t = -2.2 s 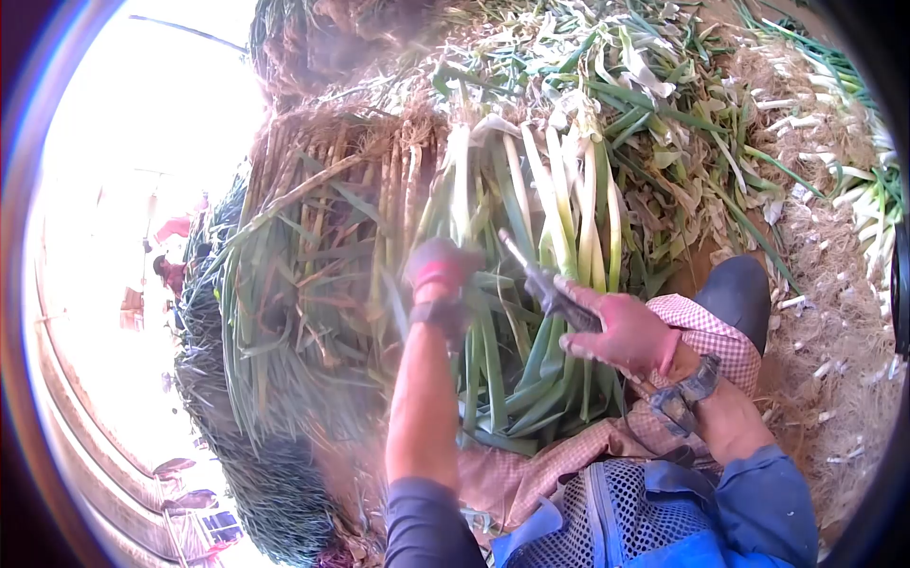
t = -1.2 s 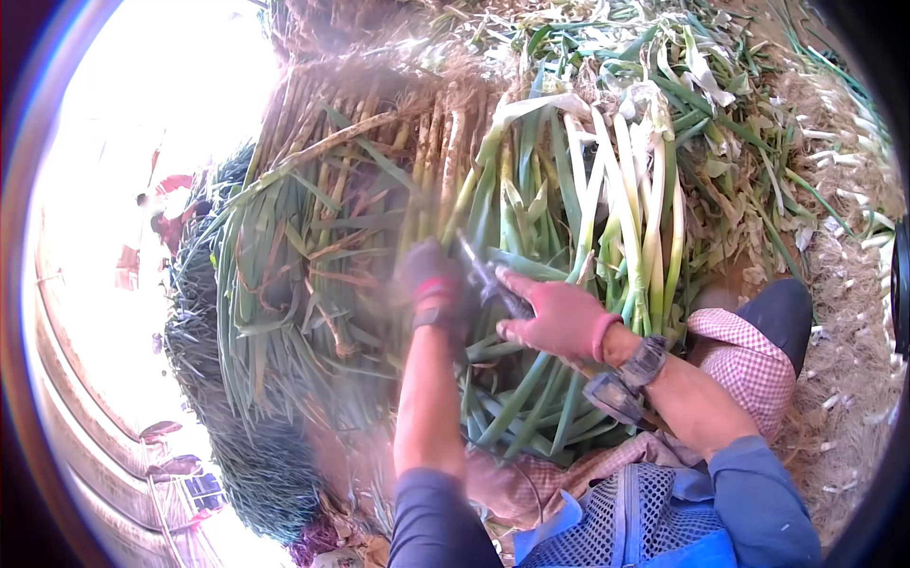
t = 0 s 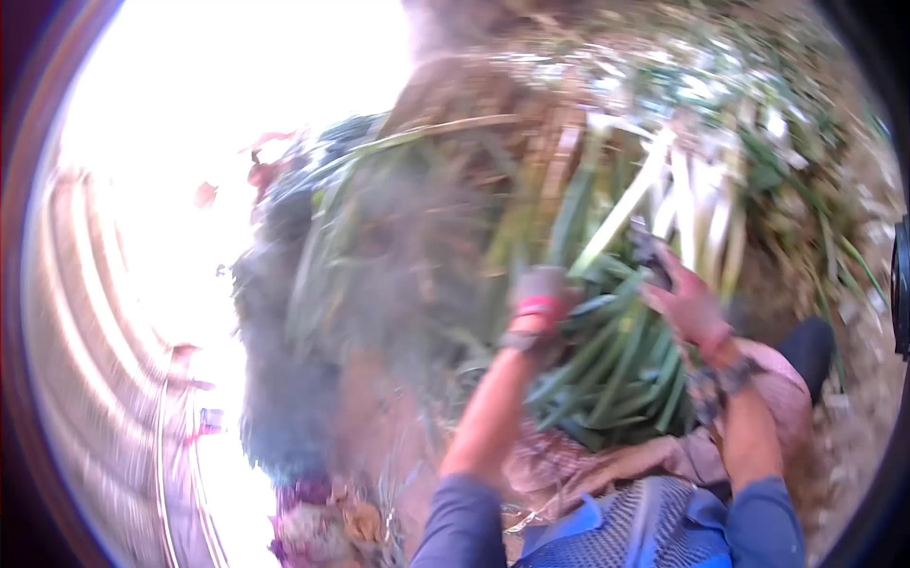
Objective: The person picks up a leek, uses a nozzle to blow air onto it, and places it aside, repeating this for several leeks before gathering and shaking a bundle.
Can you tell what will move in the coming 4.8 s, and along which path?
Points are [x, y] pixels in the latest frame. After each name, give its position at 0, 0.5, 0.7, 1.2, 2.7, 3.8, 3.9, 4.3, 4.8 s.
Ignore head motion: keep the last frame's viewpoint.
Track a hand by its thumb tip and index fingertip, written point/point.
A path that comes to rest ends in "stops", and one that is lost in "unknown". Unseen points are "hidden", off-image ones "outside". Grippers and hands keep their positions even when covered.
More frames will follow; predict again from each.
air blow gun with metal nozzle: [647, 253] [678, 253] [678, 241] [647, 258] [626, 236] [636, 197] [635, 201] [640, 270] [650, 211]
leek: [596, 247] [606, 236] [633, 210] [665, 235] [661, 227] hidden hidden hidden hidden
leek: hidden hidden hidden hidden [593, 222] [600, 234] [600, 235] [601, 239] [612, 250]
left hand: [572, 289]/[560, 286] [597, 265]/[577, 267] [635, 235]/[614, 239] [658, 305]/[652, 302] [593, 252]/[582, 248] [597, 267]/[587, 273] [596, 268]/[587, 273] [596, 272]/[585, 273] [602, 285]/[592, 283]
right hand: [646, 286]/[658, 239] [679, 274]/[688, 231] [682, 272]/[688, 229] [659, 291]/[664, 246] [629, 269]/[639, 232] [633, 223]/[644, 188] [636, 226]/[648, 197] [648, 311]/[656, 261] [649, 238]/[659, 204]

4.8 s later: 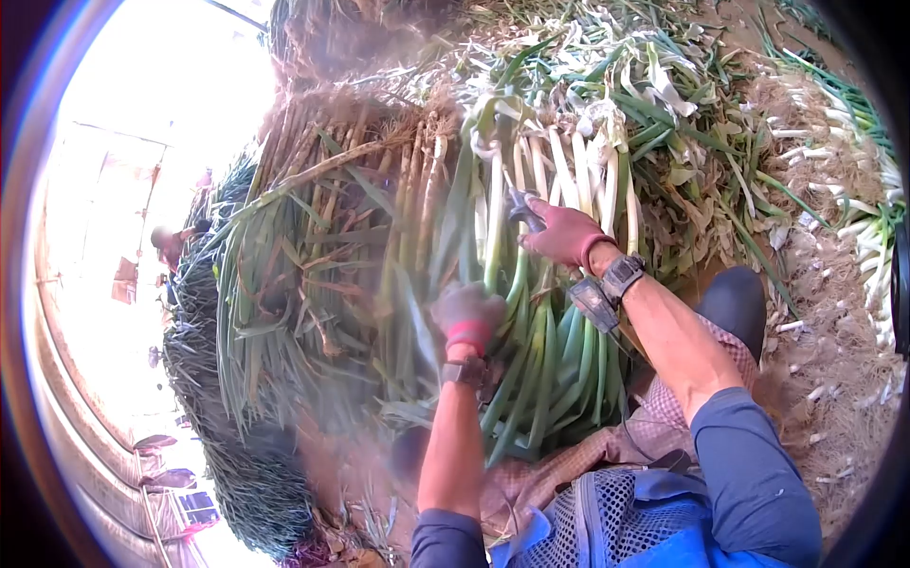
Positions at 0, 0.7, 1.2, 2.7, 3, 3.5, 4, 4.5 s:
air blow gun with metal nozzle: [522, 210] [566, 273] [551, 246] [543, 224] [518, 216] [499, 152] [521, 204] [544, 214]
leek: [492, 260] [576, 255] [562, 220] [562, 220] [562, 220] [562, 220] [562, 220] [587, 280]
thin leek: hidden hidden hidden [486, 189] [484, 180] [485, 181] [493, 182] [509, 225]
left hand: [492, 297]/[483, 296] [536, 311]/[531, 299] [492, 265]/[479, 265] [372, 71]/[377, 69] [488, 193]/[485, 191] [512, 209]/[494, 207] [533, 239]/[527, 229] [571, 288]/[564, 270]
right hand: [525, 240]/[533, 199] [575, 315]/[577, 258] [566, 284]/[568, 234] [551, 258]/[559, 215] [531, 239]/[533, 200] [505, 170]/[510, 139] [538, 232]/[538, 193] [555, 247]/[558, 199]

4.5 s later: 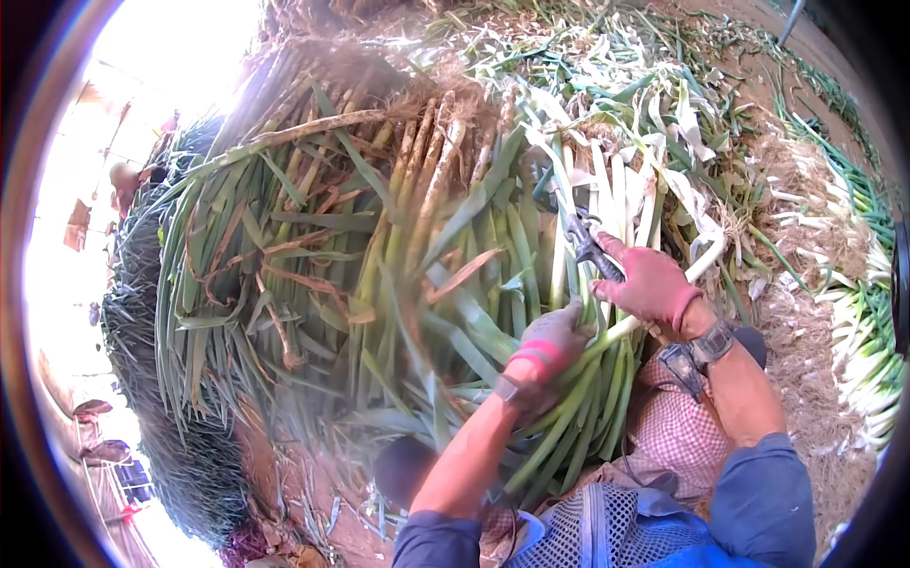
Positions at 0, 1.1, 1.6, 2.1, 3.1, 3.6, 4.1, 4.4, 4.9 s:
air blow gun with metal nozzle: [587, 246] [505, 216] [530, 283] [517, 217] [535, 338] [529, 321] [532, 321] [527, 251] [551, 286]
leek: [623, 328] [633, 269] stops
leek: hidden [462, 227] [478, 243] [480, 248] [475, 263] [473, 273] [462, 270] [467, 257] [484, 266]
left hand: [589, 326]/[579, 302] [479, 253]/[449, 242] [481, 278]/[466, 275] [480, 292]/[466, 285] [483, 306]/[462, 285] [481, 307]/[453, 269] [453, 299]/[445, 273] [464, 298]/[450, 281] [480, 296]/[469, 286]
right hand: [597, 287]/[602, 231] [511, 248]/[519, 203] [542, 329]/[541, 269] [521, 252]/[529, 201] [556, 391]/[549, 320] [554, 378]/[550, 312] [546, 366]/[549, 305] [535, 292]/[545, 234] [563, 336]/[570, 268]

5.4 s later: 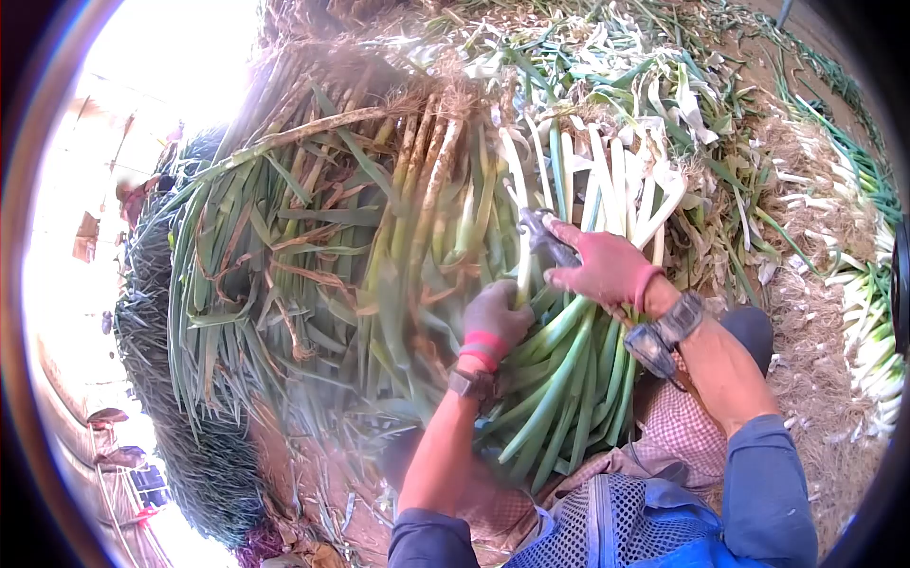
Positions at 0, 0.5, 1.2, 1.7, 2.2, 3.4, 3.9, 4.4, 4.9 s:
air blow gun with metal nozzle: [540, 237] [617, 197] [545, 247] [540, 255] [529, 270] [550, 218] [533, 198] [559, 243] [617, 193]
leek: [641, 239] [641, 239] [641, 239] [641, 239] [641, 239] [597, 315] [593, 344] [613, 386] [593, 371]
leek: [525, 263] [529, 268] [555, 215] [555, 215] [555, 215] hidden hidden hidden hidden
leek: hidden [502, 185] [502, 185] [502, 185] [504, 217] [526, 258] [532, 260] [559, 284] [588, 281]
left hand: [527, 303]/[515, 292] [502, 281]/[499, 270] [512, 246]/[497, 238] [462, 241]/[451, 233] [505, 259]/[484, 264] [546, 307]/[523, 312] [551, 316]/[528, 318] [568, 343]/[548, 342] [594, 342]/[573, 347]
right hand: [554, 274]/[557, 224] [617, 224]/[630, 182] [560, 282]/[559, 233] [559, 299]/[556, 243] [554, 304]/[546, 248] [567, 257]/[567, 208] [550, 235]/[549, 185] [581, 278]/[575, 221] [622, 222]/[629, 168]

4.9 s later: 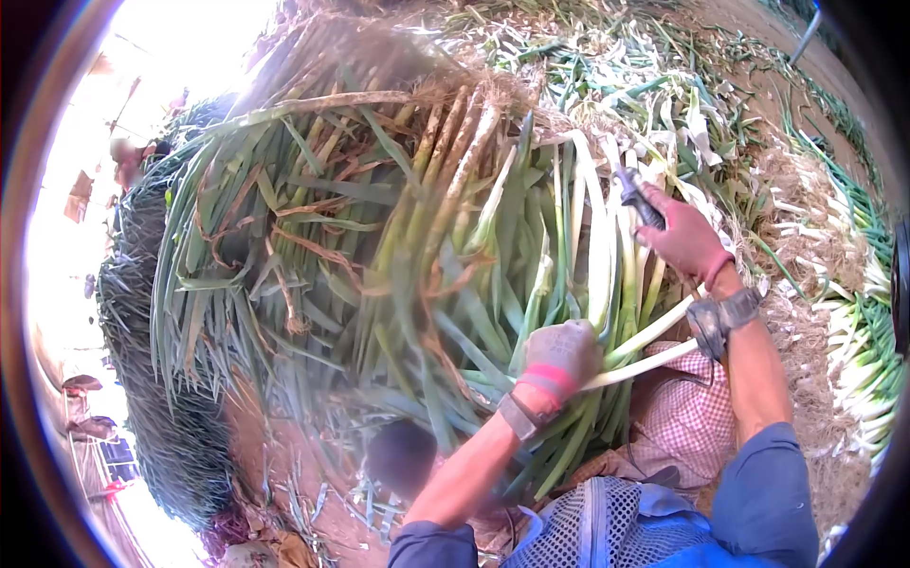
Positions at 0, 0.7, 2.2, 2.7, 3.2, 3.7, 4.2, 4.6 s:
air blow gun with metal nozzle: [636, 196] [668, 186] [631, 253] [627, 254] [631, 235] [592, 236] [550, 199] [541, 146]
leek: [600, 277] [627, 292] [646, 227] stops
left hand: [601, 338]/[579, 341] [605, 334]/[591, 333] [562, 233]/[559, 244] [561, 144]/[557, 155] [578, 107]/[592, 108] [498, 218]/[489, 211] [525, 221]/[502, 215] [538, 224]/[511, 223]
right hand: [639, 223]/[648, 175] [675, 211]/[666, 174] [649, 290]/[642, 243] [646, 291]/[634, 245] [644, 275]/[639, 224] [611, 282]/[603, 234] [567, 231]/[568, 203] [549, 168]/[553, 136]

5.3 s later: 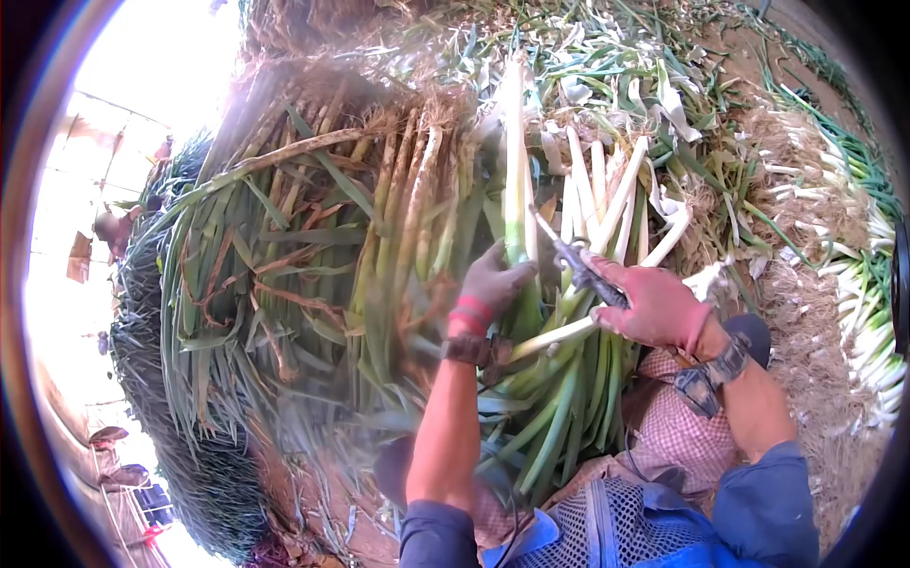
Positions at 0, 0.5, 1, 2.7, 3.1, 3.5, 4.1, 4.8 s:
air blow gun with metal nozzle: [579, 268] [583, 280] [585, 261] [583, 255] [534, 290] [507, 292] [470, 189] [551, 298]
thick leek: [515, 230] [572, 235] [564, 240] stops
slender leek: hidden hidden [453, 239] [453, 239] [463, 259] [462, 265] [463, 258] [512, 291]
left hand: [532, 259]/[527, 244] [554, 283]/[548, 278] [518, 226]/[517, 235] [468, 175]/[465, 168] [478, 291]/[451, 278] [472, 273]/[454, 280] [473, 278]/[456, 277] [509, 342]/[499, 316]
right hand: [599, 313]/[593, 254] [605, 320]/[596, 263] [609, 303]/[597, 248] [602, 290]/[595, 233] [562, 333]/[551, 271] [536, 327]/[522, 275] [478, 214]/[483, 176] [577, 339]/[564, 280]

